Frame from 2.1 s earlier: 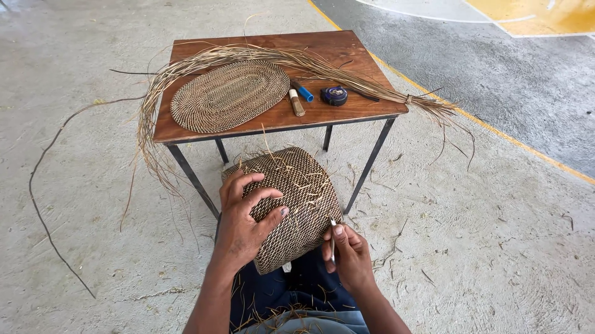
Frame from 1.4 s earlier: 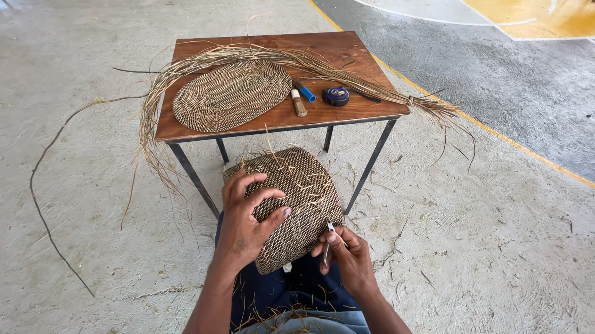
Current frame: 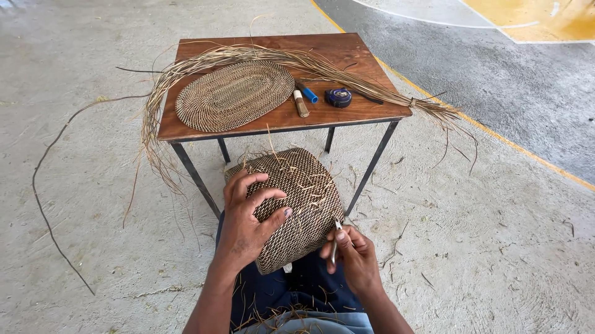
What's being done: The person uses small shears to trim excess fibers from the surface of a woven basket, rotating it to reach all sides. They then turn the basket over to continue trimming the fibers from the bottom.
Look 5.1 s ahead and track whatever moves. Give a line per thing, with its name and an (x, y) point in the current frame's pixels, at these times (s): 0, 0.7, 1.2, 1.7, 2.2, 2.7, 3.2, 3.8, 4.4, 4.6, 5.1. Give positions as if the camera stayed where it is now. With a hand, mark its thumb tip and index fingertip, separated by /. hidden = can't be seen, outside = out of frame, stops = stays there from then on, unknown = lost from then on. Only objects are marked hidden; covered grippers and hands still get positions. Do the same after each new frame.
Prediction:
small metal shears: (337, 238) (338, 239) (338, 239) (331, 243) (332, 247) (339, 250) stops
left hand: (291, 214)/(283, 201) (292, 216)/(284, 201) (292, 218)/(284, 203) (296, 224)/(287, 210) (297, 232)/(289, 216) (299, 235)/(291, 222) stops
right hand: (340, 231)/(329, 239) (344, 227)/(333, 242) (345, 226)/(332, 242) (329, 238)/(322, 246) (332, 243)/(323, 250) (345, 240)/(332, 253) (349, 238)/(337, 254) (334, 245)/(328, 253) stops

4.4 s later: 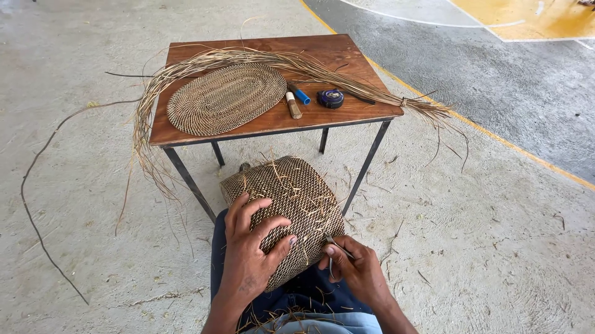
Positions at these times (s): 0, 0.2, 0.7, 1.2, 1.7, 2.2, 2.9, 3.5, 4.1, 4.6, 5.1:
right hand: (329, 249)/(324, 251) (330, 247)/(324, 250) (327, 249)/(322, 252) (345, 236)/(334, 254) (338, 237)/(328, 253) (346, 235)/(335, 254) (346, 239)/(336, 256) (336, 244)/(322, 260) (339, 241)/(325, 259) (337, 243)/(324, 255) (345, 237)/(333, 257)

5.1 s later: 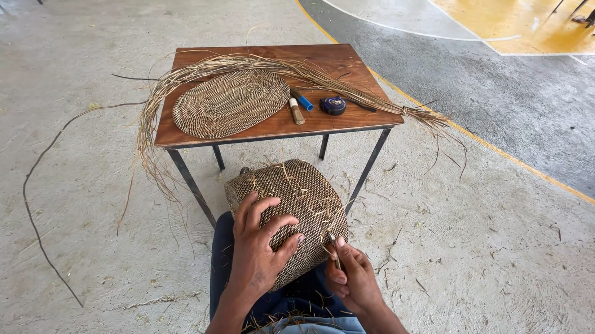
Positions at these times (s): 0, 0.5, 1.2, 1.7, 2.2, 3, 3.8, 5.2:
right hand: (345, 239)/(332, 258) (335, 245)/(325, 256) (331, 246)/(322, 258) (341, 241)/(329, 257) (342, 241)/(331, 261) (342, 242)/(331, 258) (326, 249)/(320, 259) (343, 240)/(334, 256)

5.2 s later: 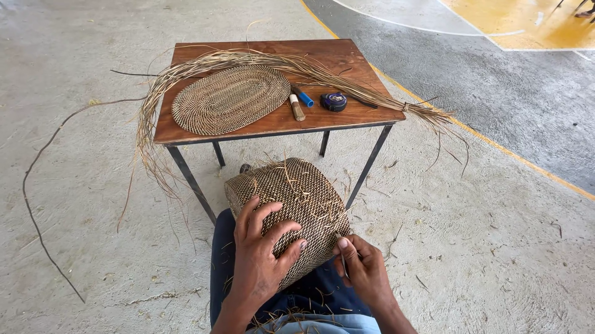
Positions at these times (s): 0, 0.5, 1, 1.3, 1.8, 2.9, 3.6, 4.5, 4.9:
small metal shears: (342, 254) (334, 254) (344, 252) (343, 248) (353, 248) (350, 245) (357, 231) (354, 231) (354, 226)
left hand: (304, 245)/(297, 231) (303, 243)/(296, 229) (303, 246)/(296, 232) (302, 248)/(295, 234) (304, 255)/(297, 242) (306, 258)/(299, 241) (221, 208)/(220, 186) (247, 181)/(253, 176) (245, 181)/(252, 177)
right hand: (344, 240)/(335, 256) (337, 243)/(328, 255) (351, 237)/(338, 254) (343, 239)/(334, 249) (356, 233)/(347, 252) (355, 229)/(345, 248) (339, 235)/(344, 236) (339, 233)/(343, 235) (338, 224)/(342, 227)

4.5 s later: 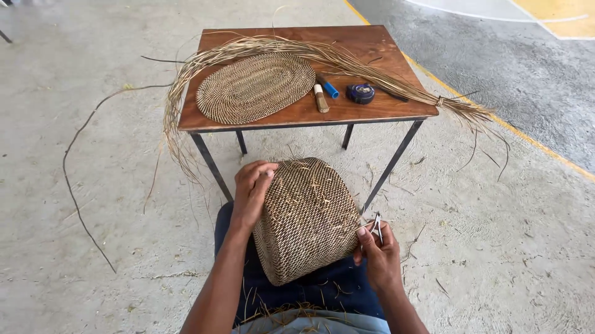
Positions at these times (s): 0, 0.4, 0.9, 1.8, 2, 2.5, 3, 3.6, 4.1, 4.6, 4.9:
small metal shears: (377, 228) (376, 223) (317, 270) (315, 267) (315, 270) (313, 272) (323, 265) (332, 258) (331, 253) (329, 258) (324, 257)
left hand: (269, 171)/(275, 166) (267, 171)/(273, 167) (263, 176)/(270, 170) (263, 180)/(271, 173) (263, 179)/(271, 171) (263, 179)/(271, 172) (263, 181)/(271, 173) stops
right hand: (360, 229)/(364, 232) (360, 220)/(364, 223) (319, 259)/(311, 271) (319, 255)/(312, 273) (318, 257)/(309, 273) (316, 262)/(307, 274) (326, 254)/(317, 269) (337, 247)/(326, 262) (337, 239)/(328, 259) (332, 251)/(321, 259) (328, 245)/(319, 260)

